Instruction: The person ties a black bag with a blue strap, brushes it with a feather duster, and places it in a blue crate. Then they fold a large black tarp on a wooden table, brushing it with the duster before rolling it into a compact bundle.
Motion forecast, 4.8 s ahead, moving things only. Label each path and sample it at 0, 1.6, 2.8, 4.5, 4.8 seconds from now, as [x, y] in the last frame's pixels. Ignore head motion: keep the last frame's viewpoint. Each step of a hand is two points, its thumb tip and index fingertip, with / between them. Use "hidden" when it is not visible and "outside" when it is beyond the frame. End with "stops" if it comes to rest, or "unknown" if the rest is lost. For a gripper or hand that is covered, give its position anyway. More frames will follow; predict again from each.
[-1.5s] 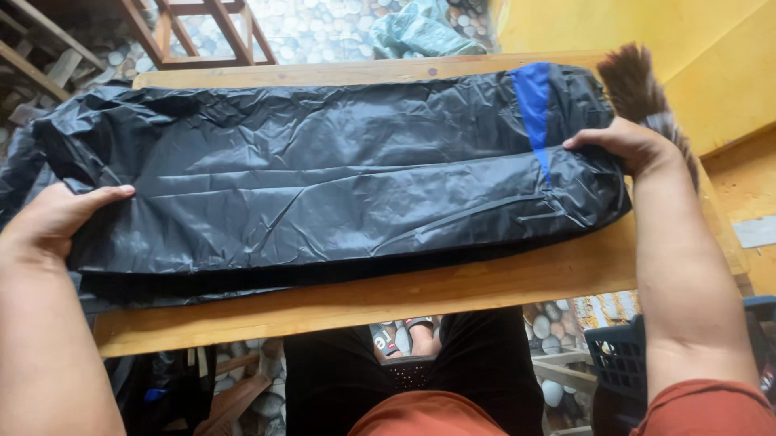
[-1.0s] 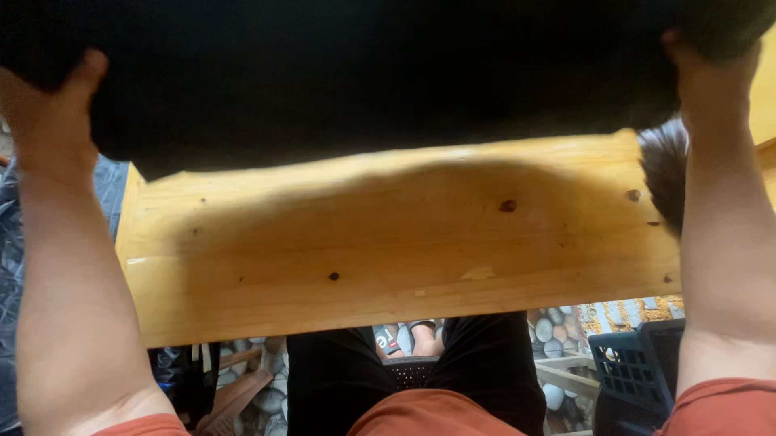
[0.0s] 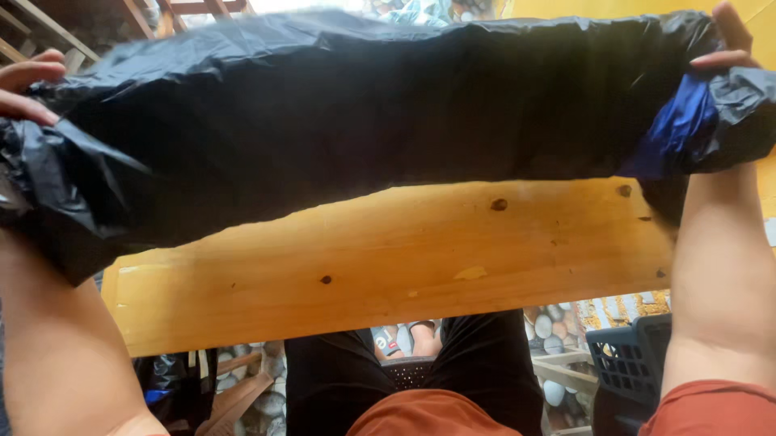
black tarp with blue stripe: [376, 109] [396, 158] [370, 164] [371, 170] [353, 179]
feather duster with blue handle: [662, 196] [722, 212] [667, 184] [677, 115] [677, 115]
left hand: [50, 152]/[63, 130] [173, 178]/[126, 141] [178, 198]/[158, 166] unknown
right hand: [720, 63]/[697, 54] [703, 245]/[690, 266] [617, 269]/[636, 237] [640, 155]/[661, 152] [637, 138]/[635, 155]

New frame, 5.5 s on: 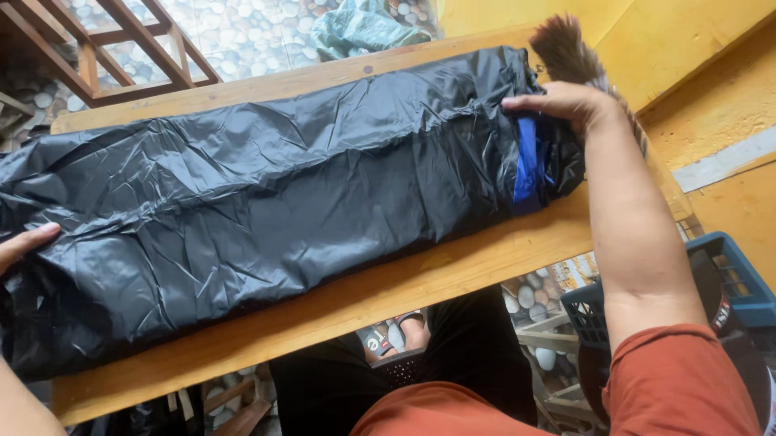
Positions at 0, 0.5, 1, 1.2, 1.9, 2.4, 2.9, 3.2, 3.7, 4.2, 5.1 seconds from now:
black tarp with blue stripe: [297, 194] [304, 205] [296, 51] [330, 147] [322, 218] [323, 199] [317, 205] [310, 199] [305, 186] [316, 187] [319, 166]
left hand: [52, 244]/[67, 241] [58, 249]/[53, 237] outside [10, 213]/[27, 207] [64, 284]/[80, 284] [65, 264]/[83, 266] [64, 339]/[39, 295] [77, 302]/[42, 283] [86, 246]/[86, 245] [65, 244]/[49, 225] [95, 236]/[82, 270]
right hand: [505, 106]/[512, 107] [529, 125]/[521, 122] [595, 18]/outside [588, 16]/[576, 11] [563, 185]/[573, 125] [422, 251]/[386, 236] [433, 221]/[405, 210] [423, 195]/[431, 192] [495, 177]/[496, 134] [574, 177]/[560, 141] [509, 99]/[533, 95]

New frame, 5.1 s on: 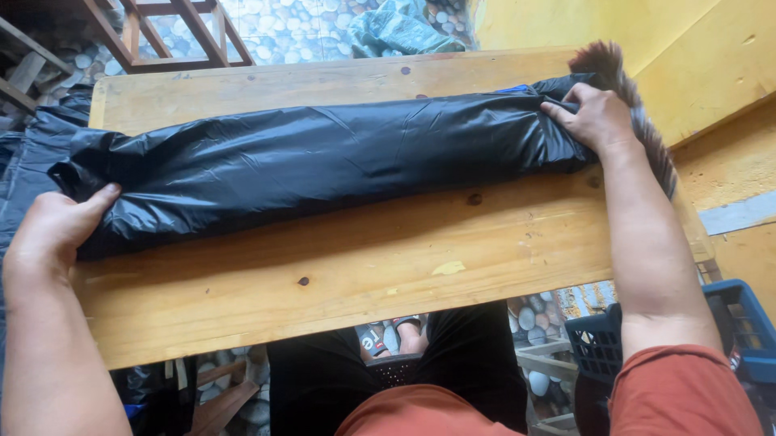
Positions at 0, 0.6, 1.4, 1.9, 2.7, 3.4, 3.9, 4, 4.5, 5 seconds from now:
black tarp with blue stripe: [346, 155] [339, 158] [345, 153] [350, 153] [366, 172] [377, 166] [372, 171] [375, 167] [368, 177] [380, 164]
left hand: [122, 194]/[104, 225] [125, 197]/[101, 223] [237, 156]/[203, 137] [205, 163]/[174, 143] [387, 147]/[368, 131] [379, 152]/[368, 130] stops
right hand: [542, 114]/[566, 112] [488, 117]/[494, 94] [487, 113]/[496, 98] [508, 100]/[519, 100] [519, 113]/[536, 109] [509, 132]/[520, 104] [535, 122]/[536, 106] [541, 119]/[540, 107] [501, 124]/[504, 94] [403, 172]/[405, 137]

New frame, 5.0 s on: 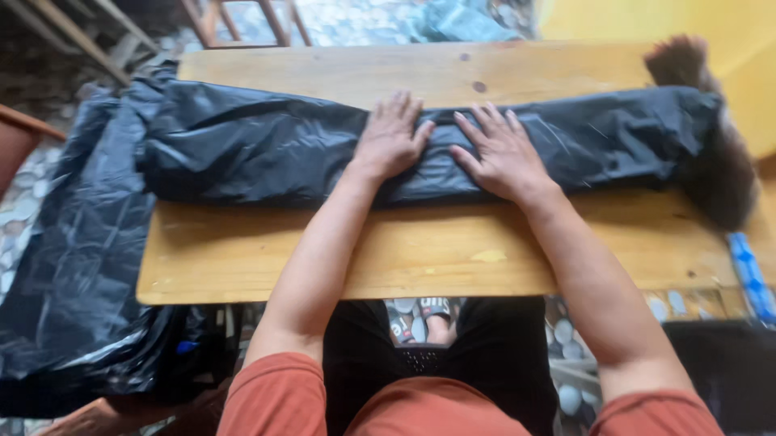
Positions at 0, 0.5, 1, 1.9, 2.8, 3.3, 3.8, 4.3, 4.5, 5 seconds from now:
black tarp with blue stripe: [430, 151] [427, 150] [417, 154] [393, 161] [407, 153] [426, 162] [429, 156] [453, 161] [456, 157] [462, 161]
left hand: [436, 137]/[420, 113] [265, 138]/[243, 114] [272, 139]/[249, 114] [225, 146]/[214, 119] [197, 165]/[159, 162] [218, 170]/[143, 147] [228, 175]/[194, 148] [262, 184]/[273, 164] [270, 184]/[276, 165] [237, 189]/[222, 162]
right hand: [452, 160]/[458, 126] [464, 160]/[468, 126] [319, 159]/[324, 120] [245, 164]/[245, 125] [222, 181]/[226, 148] [229, 176]/[226, 147] [228, 146]/[223, 124] [279, 105]/[280, 99] [256, 128]/[241, 92] [253, 158]/[254, 135]

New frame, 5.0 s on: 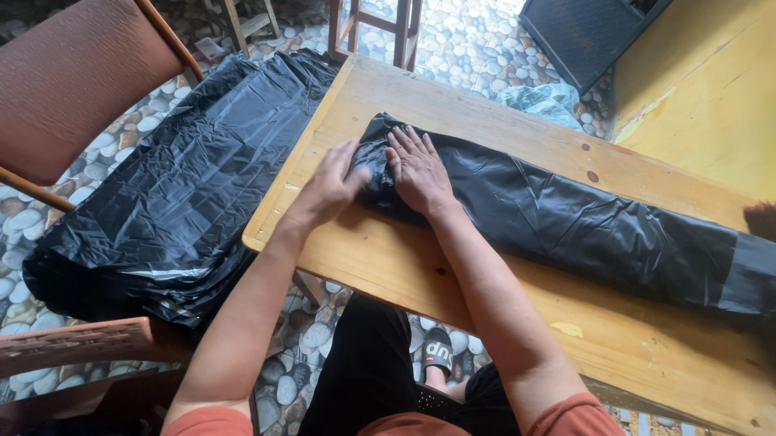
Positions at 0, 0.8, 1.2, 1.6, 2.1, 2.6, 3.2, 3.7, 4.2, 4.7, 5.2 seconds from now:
black tarp with blue stripe: [576, 230] [581, 230] [602, 236] [605, 239] [609, 239] [609, 231] [621, 235] [630, 234] [631, 236] [642, 238] [648, 241]
left hand: [369, 177]/[357, 150] [396, 174]/[368, 153] [401, 179]/[386, 144] [409, 194]/[405, 151] [436, 199]/[446, 178] [440, 206]/[451, 191] [450, 197]/[419, 173] [436, 204]/[407, 188] [440, 200]/[419, 172] [495, 220]/[485, 181] [520, 249]/[505, 200]
right hand: [385, 157]/[387, 138] [398, 146]/[391, 126] [424, 160]/[439, 104] [427, 152]/[426, 135] [455, 123]/[449, 135] [469, 169]/[473, 143] [456, 172]/[454, 162] [508, 207]/[503, 182] [499, 212]/[485, 192] [493, 219]/[488, 201] [533, 195]/[522, 183]

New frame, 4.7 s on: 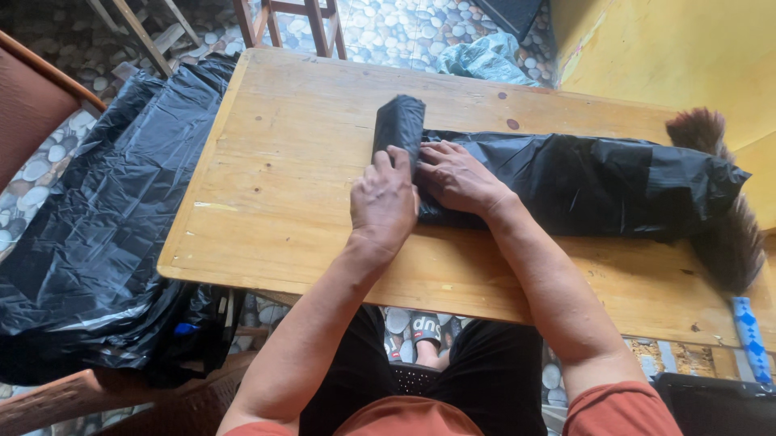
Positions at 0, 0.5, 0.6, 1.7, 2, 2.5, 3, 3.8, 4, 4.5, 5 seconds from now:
black tarp with blue stripe: [558, 182] [562, 184] [563, 183] [537, 187] [534, 187] [562, 187] [562, 187] [583, 186] [585, 186] [539, 188] [540, 199]
left hand: [414, 195]/[395, 158] [444, 219]/[421, 173] [453, 216]/[425, 175] [425, 200]/[413, 162] [426, 201]/[411, 157] [424, 197]/[376, 150] [420, 171]/[406, 136] [478, 192]/[478, 172] [471, 176]/[475, 176] [483, 175]/[478, 159] [512, 169]/[508, 152]
right hand: [420, 193]/[412, 176] [450, 161]/[436, 151] [451, 154]/[435, 138] [515, 177]/[515, 154] [520, 168]/[516, 158] [468, 174]/[518, 149] [455, 183]/[445, 171] [492, 173]/[492, 156] [478, 201]/[483, 164] [531, 174]/[554, 146] [556, 158]/[567, 174]

